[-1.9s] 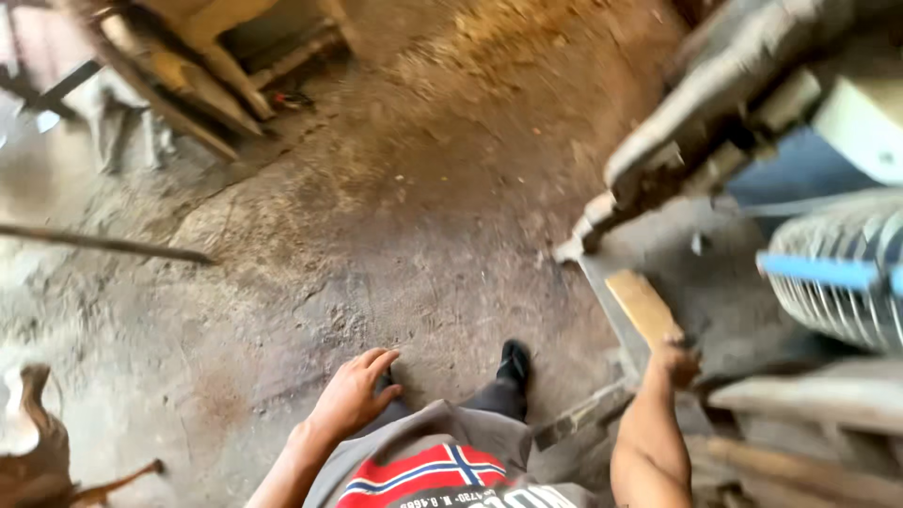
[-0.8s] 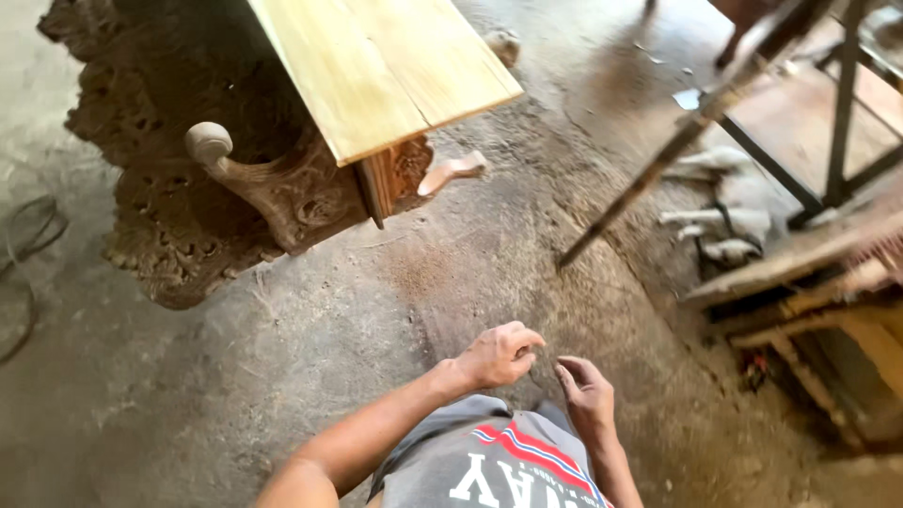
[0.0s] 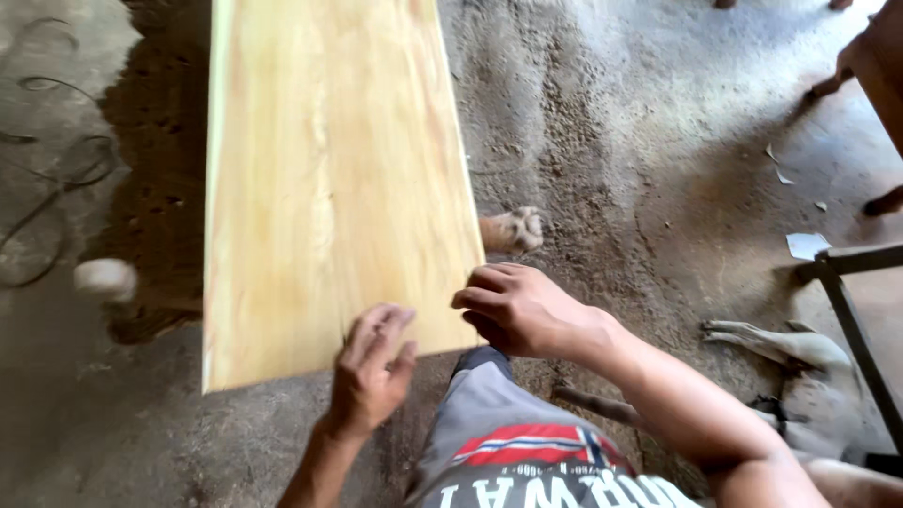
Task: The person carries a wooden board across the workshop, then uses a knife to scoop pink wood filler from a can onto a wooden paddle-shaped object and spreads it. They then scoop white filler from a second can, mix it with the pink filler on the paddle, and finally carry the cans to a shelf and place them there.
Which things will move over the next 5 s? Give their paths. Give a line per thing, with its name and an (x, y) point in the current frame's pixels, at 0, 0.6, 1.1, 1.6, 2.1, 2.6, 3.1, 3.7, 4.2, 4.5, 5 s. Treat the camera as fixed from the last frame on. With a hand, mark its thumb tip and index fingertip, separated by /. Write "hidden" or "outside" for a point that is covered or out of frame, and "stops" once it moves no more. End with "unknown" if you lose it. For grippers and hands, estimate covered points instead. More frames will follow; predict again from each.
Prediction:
left hand: (414, 339)/(407, 312) (411, 270)/(407, 255) outside outside outside outside outside outside outside outside outside
right hand: (476, 325)/(468, 310) (578, 216)/(573, 201) outside outside outside outside outside outside outside outside outside

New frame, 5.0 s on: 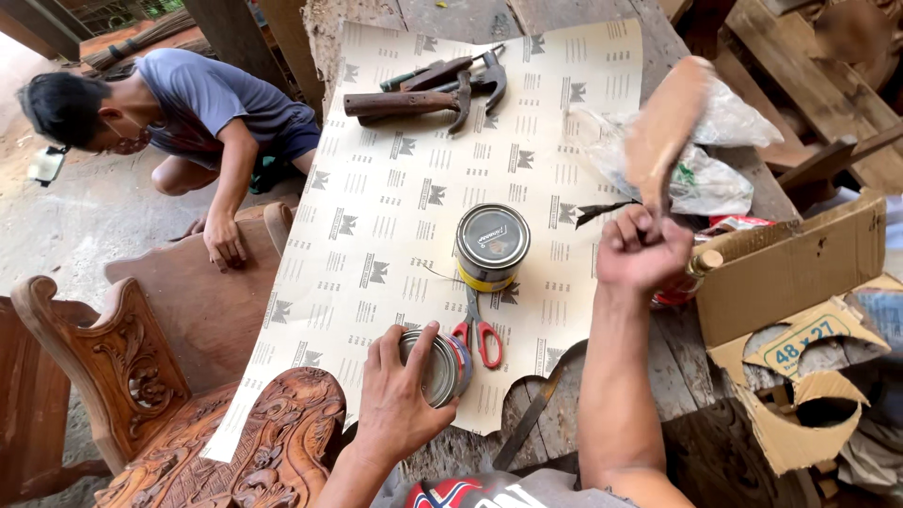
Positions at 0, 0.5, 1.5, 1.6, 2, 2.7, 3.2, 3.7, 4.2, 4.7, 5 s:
blue-banded filler can: (435, 368) (435, 365) (417, 376) (417, 376) (417, 376) (417, 376) (417, 376) (417, 376) (420, 382) (422, 387) (423, 389)
yellow-banded filler can: (491, 247) (491, 247) (491, 247) (489, 248) (481, 251) (470, 255) (476, 251) (480, 249) (392, 380) (426, 334) (434, 315)
round wooden paddle: (666, 130) (601, 137) (482, 225) (468, 240) (447, 249) (372, 276) (335, 268) (329, 283) (320, 320) (313, 317) (285, 343)
left hand: (450, 404)/(432, 323) (451, 402)/(431, 323) (486, 273)/(476, 257) (478, 259)/(469, 252) (446, 296)/(453, 289) (365, 332)/(369, 322) (362, 305)/(352, 306) (361, 332)/(341, 322) (375, 355)/(353, 357) (378, 346)/(355, 346) (362, 374)/(336, 372)
right hand: (665, 222)/(662, 223) (641, 254)/(624, 268) (510, 272)/(513, 267) (485, 300)/(480, 296) (458, 393)/(442, 335) (452, 270)/(465, 214) (460, 279)/(472, 208) (468, 272)/(498, 201) (413, 427)/(412, 319) (436, 396)/(423, 341) (439, 384)/(427, 323)

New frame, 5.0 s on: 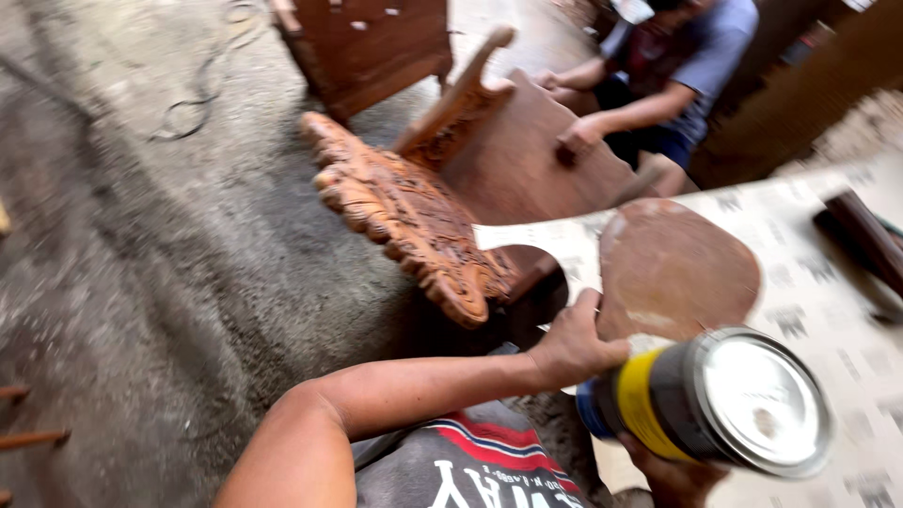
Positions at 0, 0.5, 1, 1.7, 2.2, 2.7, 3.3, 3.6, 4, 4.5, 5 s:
blue-banded filler can: (601, 405) (478, 377) (204, 410) outside outside outside outside outside outside hidden hidden
yellow-banded filler can: (720, 402) (574, 333) (166, 351) outside outside outside outside outside outside outside hidden
round wooden paddle: (677, 275) (285, 257) outside outside outside outside outside outside outside outside outside
left hand: (624, 347)/(597, 315) (302, 353)/(266, 326) outside outside outside outside outside outside outside outside outside/(9, 213)
right hand: (622, 423)/(686, 390) (504, 378)/(570, 324) (187, 430)/(203, 335) outside outside outside outside outside outside outside (4, 216)/(23, 211)

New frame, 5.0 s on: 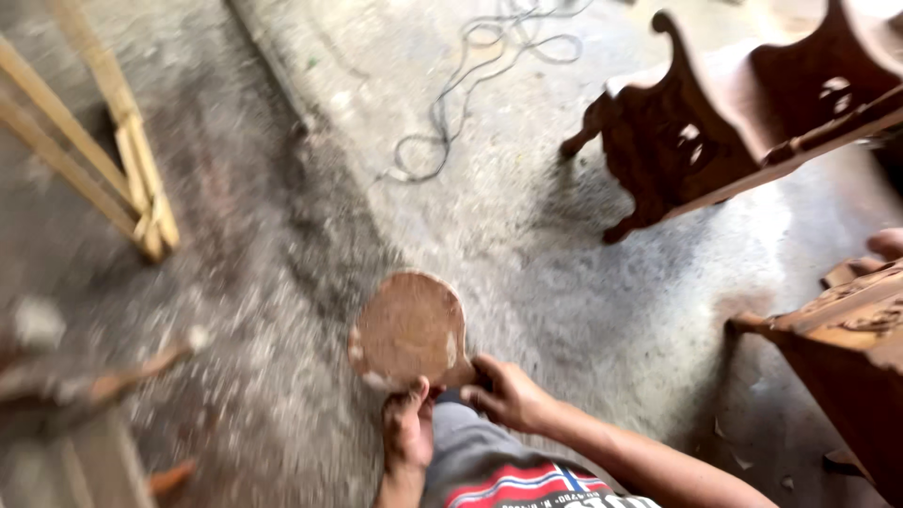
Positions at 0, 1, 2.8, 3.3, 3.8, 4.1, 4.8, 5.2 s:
round wooden paddle: (409, 333) outside outside outside outside outside outside outside
left hand: (417, 378)/(423, 366) outside/(583, 3) outside outside outside outside outside outside
right hand: (463, 398)/(474, 386) (620, 36)/(629, 45) outside outside outside outside outside outside

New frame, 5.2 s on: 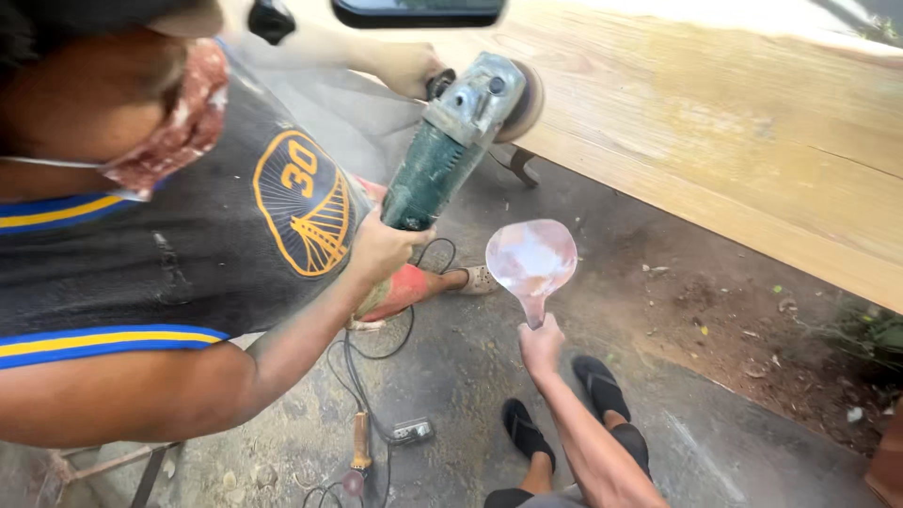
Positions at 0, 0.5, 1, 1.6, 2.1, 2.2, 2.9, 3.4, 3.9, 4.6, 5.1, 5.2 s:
round wooden paddle: (532, 262) (558, 155) (571, 147) (579, 151) (574, 177) (564, 189) (542, 269) outside outside outside outside outside
left hand: (392, 208)/(431, 222) (360, 191)/(411, 208) (418, 238)/(431, 226) (461, 236)/(440, 222) (461, 246)/(447, 231) (458, 247)/(461, 234) outside outside outside outside outside outside
right hand: (521, 302)/(535, 298) (536, 197)/(554, 196) (540, 192)/(554, 193) (536, 198)/(548, 199) (537, 201)/(547, 202) (536, 203)/(546, 204) (555, 319)/(568, 314) outside outside outside outside outside

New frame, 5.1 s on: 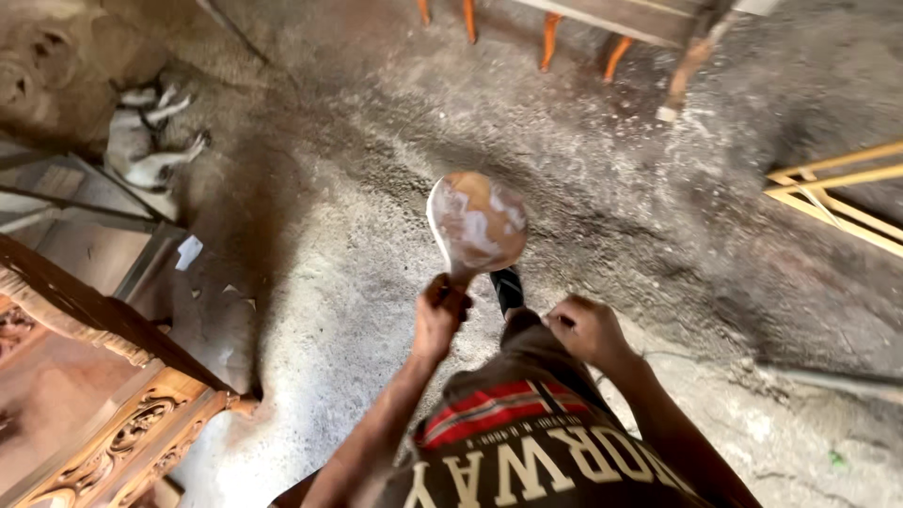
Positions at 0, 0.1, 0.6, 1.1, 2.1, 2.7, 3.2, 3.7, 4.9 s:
round wooden paddle: (476, 226) (437, 212) (279, 84) outside outside outside outside hidden hidden
left hand: (463, 291)/(468, 292) (426, 265)/(428, 274) (290, 133)/(293, 145) outside outside outside outside outside outside
right hand: (546, 318)/(554, 313) (522, 251)/(534, 253) (342, 80)/(350, 78) outside outside outside outside outside outside

